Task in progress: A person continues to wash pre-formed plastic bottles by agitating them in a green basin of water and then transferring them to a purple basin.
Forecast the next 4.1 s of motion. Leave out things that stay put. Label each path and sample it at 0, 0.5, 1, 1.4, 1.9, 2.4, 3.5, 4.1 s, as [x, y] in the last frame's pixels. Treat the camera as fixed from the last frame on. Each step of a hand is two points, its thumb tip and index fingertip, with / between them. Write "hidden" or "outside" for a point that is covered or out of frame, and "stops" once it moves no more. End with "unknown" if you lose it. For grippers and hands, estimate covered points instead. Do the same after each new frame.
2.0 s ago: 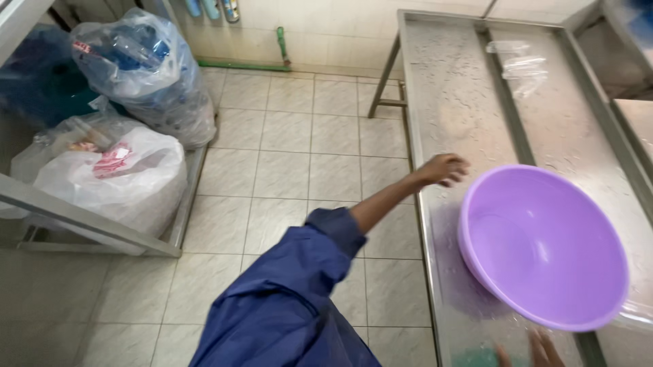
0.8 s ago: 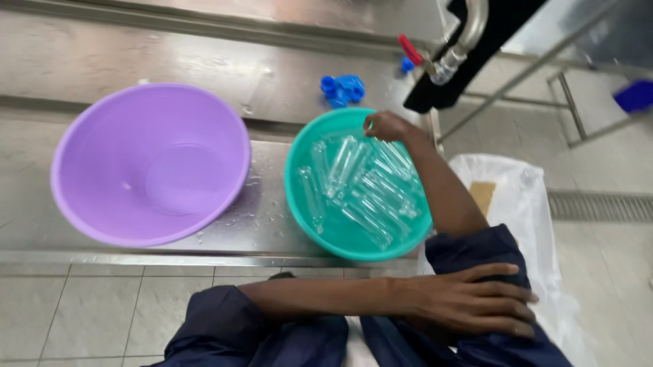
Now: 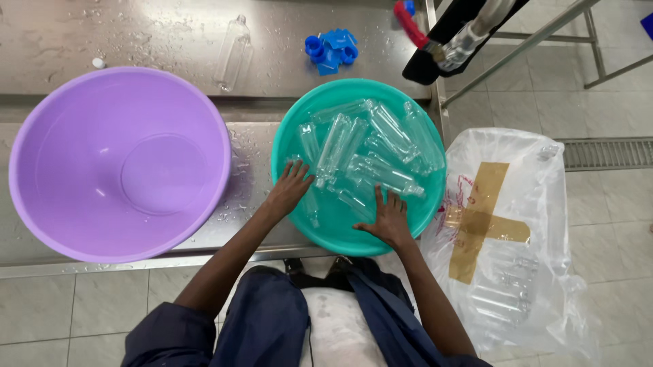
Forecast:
bunch of clear plastic bottles: [339, 192] [346, 176] [352, 190] [353, 197] [353, 184] stops
left hand: [303, 193]/[318, 179] [313, 177]/[329, 154] [360, 188]/[321, 171] [357, 197]/[321, 171] [357, 193]/[316, 164] [358, 169]/[324, 149] [356, 172]/[330, 159] [345, 160]/[349, 157]
right hand: [351, 232]/[378, 187] [349, 223]/[380, 185] [341, 211]/[372, 174] [354, 233]/[367, 193] [349, 194]/[369, 173] [343, 173]/[368, 159] [358, 171]/[379, 154] [363, 186]/[355, 183]

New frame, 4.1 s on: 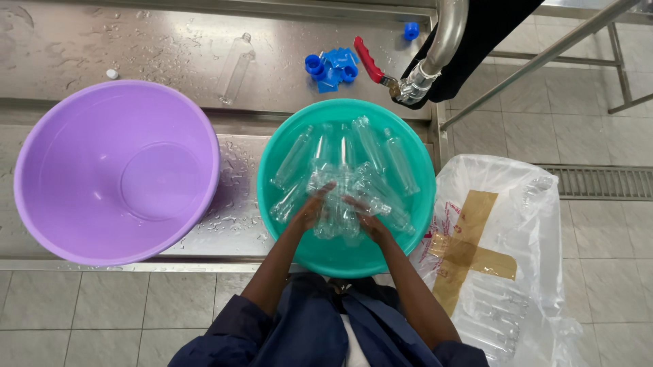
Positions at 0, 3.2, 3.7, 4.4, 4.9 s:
bunch of clear plastic bottles: [338, 209] [314, 220] [143, 199] [156, 174] [156, 174]
left hand: [333, 180]/[339, 177] [282, 219]/[296, 203] [106, 188]/[114, 187] [325, 210]/[294, 205] [303, 236]/[330, 213]
right hand: [349, 208]/[342, 204] [335, 211]/[317, 217] [134, 173]/[162, 171] [363, 213]/[374, 206] [349, 226]/[357, 201]

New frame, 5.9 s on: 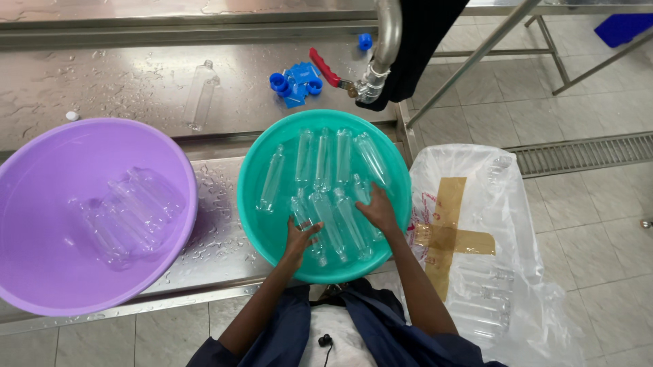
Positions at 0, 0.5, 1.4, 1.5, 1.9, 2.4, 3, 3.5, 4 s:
bunch of clear plastic bottles: [332, 224] [325, 223] [329, 224] [323, 225] [308, 215] [308, 225] [313, 209] [307, 198] [309, 198]
left hand: [327, 226]/[291, 221] [310, 219]/[295, 227] [301, 241]/[336, 214] [289, 233]/[331, 219] [309, 196]/[279, 186] [300, 221]/[292, 225] [314, 201]/[294, 200] [311, 198]/[287, 201] [305, 175]/[304, 182]
right hand: [351, 204]/[372, 182] [344, 233]/[354, 206] [346, 215]/[338, 211] [344, 214]/[340, 210] [311, 211]/[330, 206] [309, 221]/[333, 213] [311, 215]/[335, 194] [307, 199]/[335, 181] [304, 191]/[325, 185]

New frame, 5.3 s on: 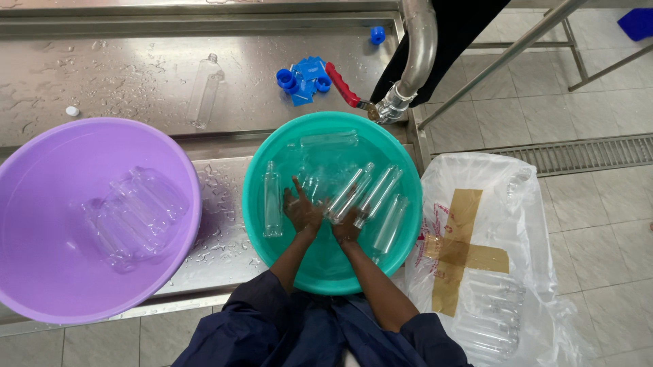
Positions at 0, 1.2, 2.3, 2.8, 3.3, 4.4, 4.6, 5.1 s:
bunch of clear plastic bottles: [322, 196] [321, 195] [325, 246] [327, 233] [328, 260] [327, 270] [335, 265] [182, 242]
left hand: [333, 197]/[291, 174] [334, 197]/[292, 173] [323, 230]/[326, 212] [328, 227]/[308, 211] [321, 247]/[302, 228] [310, 244]/[322, 231] [308, 234]/[323, 226] [147, 253]/[149, 228]
right hand: [336, 202]/[359, 196] [327, 196]/[363, 180] [338, 224]/[330, 222] [338, 221]/[324, 228] [339, 238]/[324, 235] [345, 250]/[325, 251] [348, 241]/[321, 257] [187, 220]/[195, 216]

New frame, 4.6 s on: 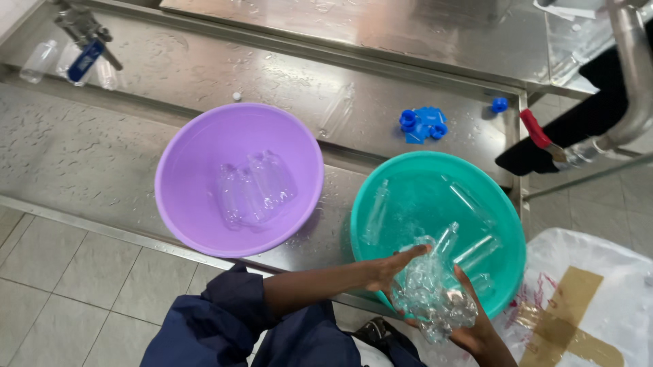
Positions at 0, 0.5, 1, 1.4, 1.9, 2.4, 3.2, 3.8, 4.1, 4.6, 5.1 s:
bunch of clear plastic bottles: [431, 292] [300, 223] [244, 189] stops
bunch of clear plastic bottles: [469, 255] [469, 255] [469, 255] [456, 260] [432, 240] [429, 222] [427, 220] [427, 220] [428, 220] [428, 221] [424, 227]
left hand: [427, 250]/[423, 253] [277, 220]/[279, 201] [329, 218]/[310, 196] [453, 252]/[452, 211] [416, 245]/[412, 217] [415, 237]/[406, 202] [421, 237]/[406, 207] [423, 235]/[407, 204] [423, 235]/[406, 204] [422, 236]/[406, 204] [431, 232]/[406, 204]
right hand: [456, 272]/[415, 280] [318, 204]/[316, 205] [417, 253]/[416, 238] [439, 318]/[444, 261] [428, 280]/[451, 237] [424, 235]/[472, 227] [419, 229]/[467, 225] [420, 230]/[464, 227] [421, 227]/[465, 225] [420, 228]/[466, 223] [418, 226]/[451, 224]

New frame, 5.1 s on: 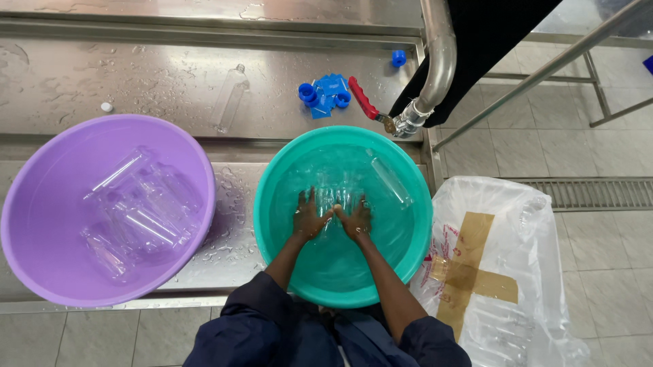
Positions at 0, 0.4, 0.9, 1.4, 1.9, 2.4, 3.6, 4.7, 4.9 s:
bunch of clear plastic bottles: [333, 206] [338, 216] [336, 247] [331, 238] [334, 252] [325, 264] [295, 265] [144, 214] [144, 214]
single clear plastic bottle: [390, 179] [390, 179] [390, 179] [390, 179] [390, 179] [390, 179] [390, 179] [379, 210] [368, 202]
left hand: [341, 209]/[314, 186] [335, 203]/[323, 200] [324, 231]/[331, 217] [321, 217]/[322, 215] [322, 230]/[310, 213] [315, 235]/[315, 229] [266, 245]/[287, 240] [270, 234]/[247, 206] [268, 235]/[250, 207]
right hand: [329, 205]/[366, 193] [347, 217]/[355, 207] [355, 235]/[344, 226] [345, 233]/[331, 231] [347, 242]/[332, 237] [341, 247]/[321, 250] [308, 246]/[295, 244] [361, 209]/[386, 202] [353, 204]/[382, 200]

